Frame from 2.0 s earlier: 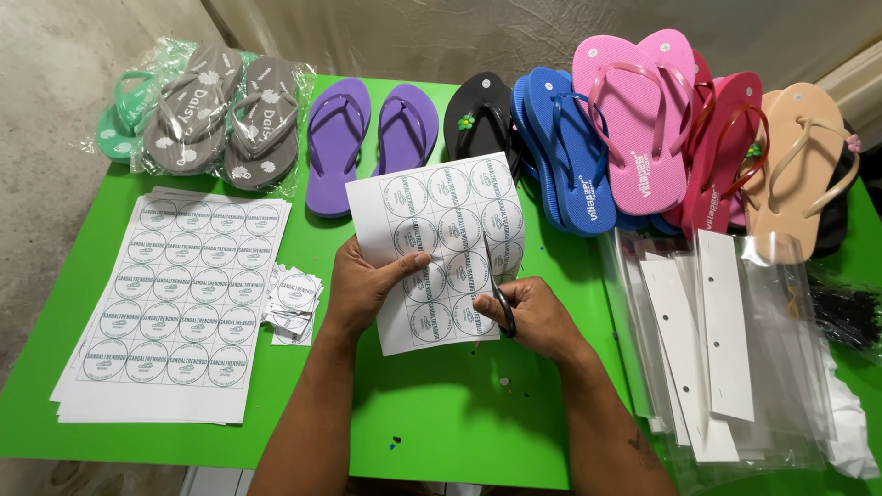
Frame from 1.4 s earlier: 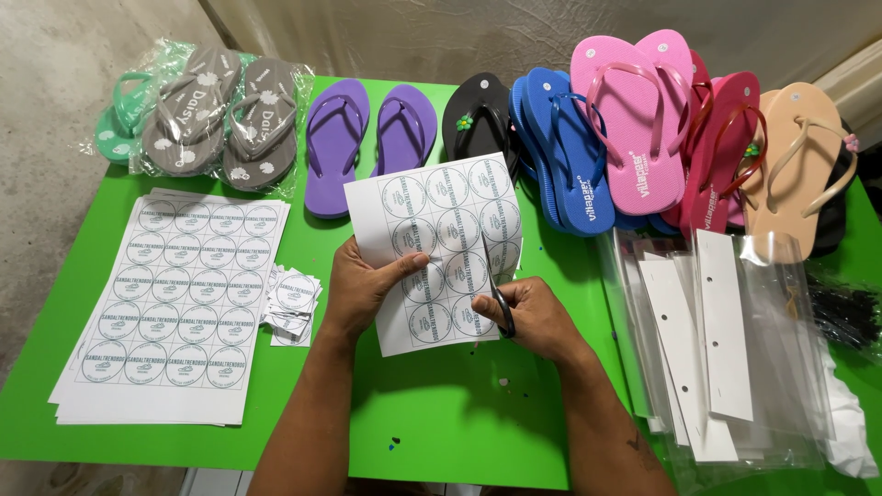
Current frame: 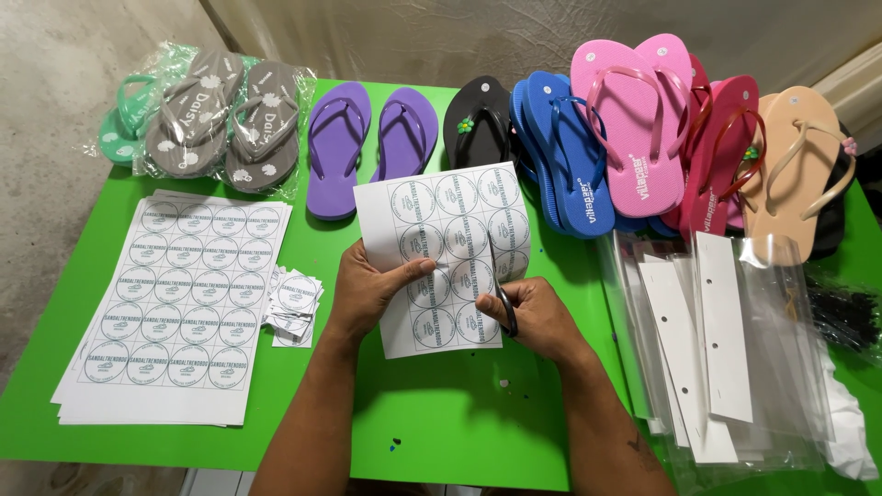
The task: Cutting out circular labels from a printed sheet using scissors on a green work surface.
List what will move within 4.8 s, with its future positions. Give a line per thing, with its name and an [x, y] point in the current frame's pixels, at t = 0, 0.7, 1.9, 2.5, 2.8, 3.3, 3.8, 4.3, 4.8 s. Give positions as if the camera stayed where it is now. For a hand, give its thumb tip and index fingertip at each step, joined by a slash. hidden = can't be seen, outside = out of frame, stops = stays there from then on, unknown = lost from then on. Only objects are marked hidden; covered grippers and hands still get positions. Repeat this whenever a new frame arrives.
printed sheet of circular labels: [441, 259] [434, 267] [436, 268] [438, 273] [439, 272] [438, 273] [437, 273] [440, 281] [441, 279]
right hand: [472, 297]/[510, 326] [467, 315]/[504, 332] [469, 310]/[508, 332] [468, 310]/[506, 332] [470, 308]/[507, 331] stops

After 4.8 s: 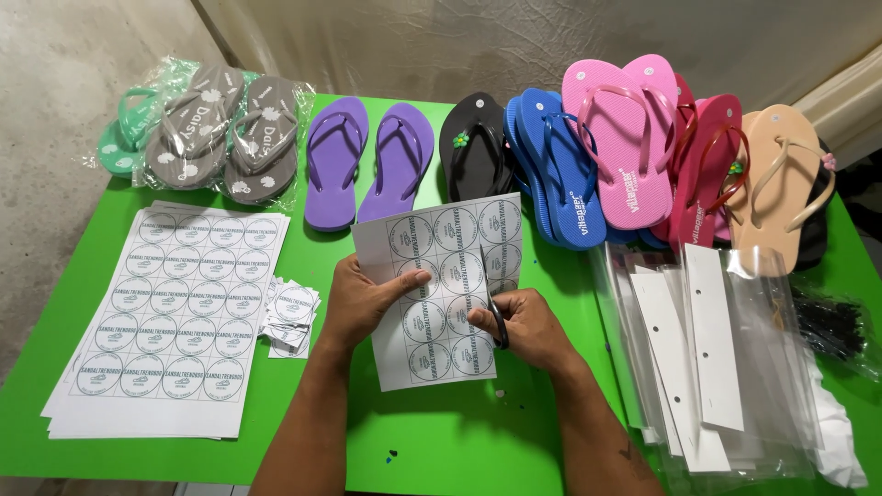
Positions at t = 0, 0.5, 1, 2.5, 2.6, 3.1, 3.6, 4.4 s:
printed sheet of circular labels: [437, 289] [436, 291] [438, 298] [440, 296] [440, 296] [444, 305] stops
left hand: [440, 276]/[421, 264] [437, 275]/[419, 265] [441, 282]/[424, 272] [443, 282]/[425, 273] [443, 282]/[425, 274] [443, 286]/[428, 275] stops

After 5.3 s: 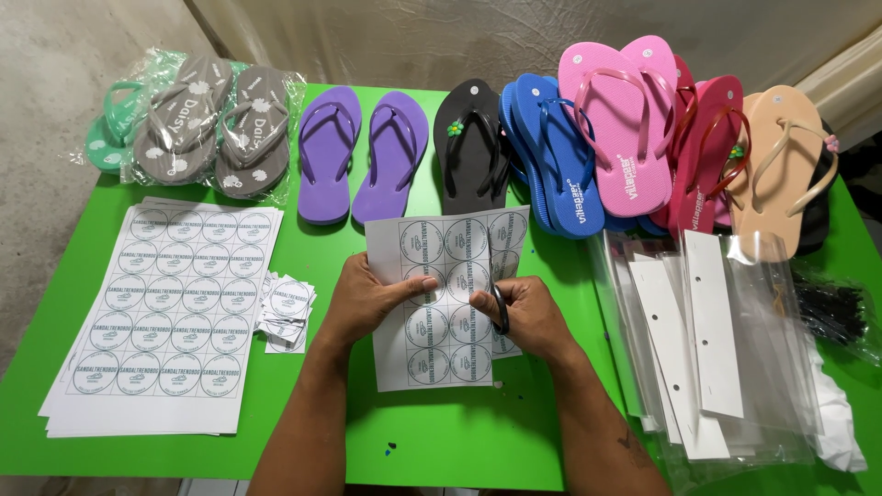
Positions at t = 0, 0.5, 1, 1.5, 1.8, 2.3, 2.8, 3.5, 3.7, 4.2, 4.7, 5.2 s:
black-handled scissors: [493, 285] [495, 286] [497, 285] [496, 284] [496, 283] [499, 283] [499, 280] [500, 281] [500, 281] [509, 269] [552, 257] [536, 253]
printed sheet of circular labels: [440, 298] [443, 298] [441, 301] [440, 303] [440, 304] [445, 309] [446, 307] [447, 308] [448, 308] [437, 302] [413, 291] [387, 298]
left hand: [444, 282]/[426, 274] [447, 285]/[428, 276] [447, 286]/[430, 278] [447, 287]/[428, 279] [446, 287]/[429, 278] [449, 291]/[432, 282] [448, 293]/[431, 283] [449, 291]/[433, 283] [449, 291]/[433, 283] [441, 277]/[419, 266] [415, 254]/[347, 200] [481, 302]/[465, 273]
right hand: [469, 294]/[501, 323] [470, 295]/[501, 324] [472, 293]/[503, 323] [471, 292]/[502, 322] [471, 295]/[502, 323] [472, 293]/[503, 321] [474, 290]/[505, 320] [473, 291]/[504, 320] [474, 290]/[505, 319] [482, 274]/[491, 302] [514, 251]/[544, 230] [498, 261]/[542, 229]

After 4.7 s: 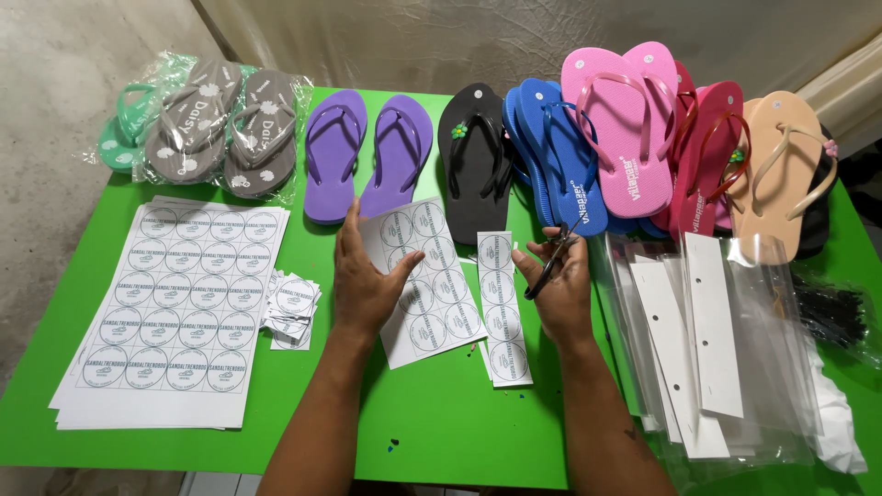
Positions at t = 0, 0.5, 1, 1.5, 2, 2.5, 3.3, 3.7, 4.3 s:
black-handled scissors: [554, 258] [538, 254] [546, 252] [564, 261] [520, 266] [516, 264] [527, 266] [520, 267] [492, 300]
strip of four circular labels: [503, 309] [503, 309] [485, 295] [463, 244] [443, 262] [408, 245] [440, 252] [402, 237] [413, 246]
left hand: [420, 254]/[353, 200] [484, 302]/[468, 273] [481, 283]/[458, 238] [446, 252]/[439, 254] [463, 258]/[463, 260] [451, 255]/[444, 257] [481, 268]/[475, 268] [463, 237]/[458, 243] [462, 254]/[456, 246]
right hand: [517, 251]/[547, 232] [501, 262]/[545, 230] [513, 259]/[559, 226] [538, 242]/[549, 233] [481, 284]/[511, 248] [482, 274]/[488, 258] [491, 277]/[499, 278] [492, 270]/[492, 280] [470, 304]/[477, 332]

